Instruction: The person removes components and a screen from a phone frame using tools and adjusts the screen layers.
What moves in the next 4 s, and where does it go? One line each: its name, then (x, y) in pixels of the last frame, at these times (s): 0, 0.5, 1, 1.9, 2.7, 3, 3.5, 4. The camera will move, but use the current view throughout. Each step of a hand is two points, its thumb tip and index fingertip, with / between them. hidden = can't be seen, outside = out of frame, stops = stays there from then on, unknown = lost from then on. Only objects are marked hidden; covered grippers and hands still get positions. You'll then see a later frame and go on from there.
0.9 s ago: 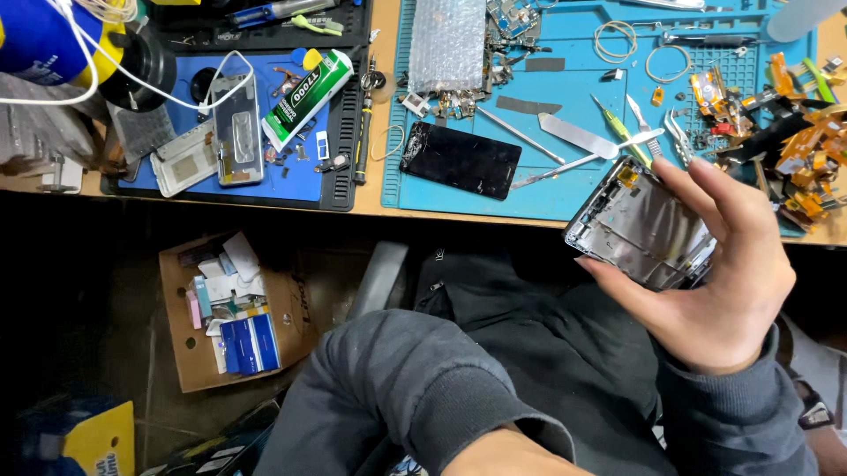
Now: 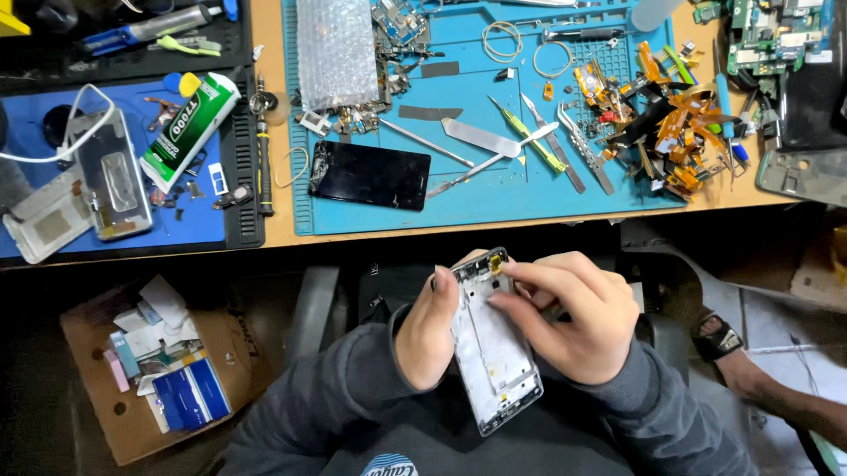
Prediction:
silver phone frame: (492, 342) (484, 368) (487, 377) (483, 389) (466, 337) (455, 300) (440, 281) (460, 288)
small yellow flex cable piece: (496, 263) (509, 315) (525, 318) (533, 329) (647, 208) hidden hidden hidden
left hand: (441, 266)/(518, 272) (470, 318)/(525, 334) (475, 306)/(523, 358) (468, 301)/(530, 356) (399, 253)/(509, 292) (374, 216)/(498, 247) (336, 215)/(485, 223) (366, 215)/(505, 229)
right hand: (497, 287)/(509, 267) (510, 317)/(517, 315) (537, 308)/(541, 312) (537, 339)/(545, 329) (653, 190)/(655, 194) (684, 137)/(691, 129) (674, 188)/(693, 177) (505, 312)/(516, 334)

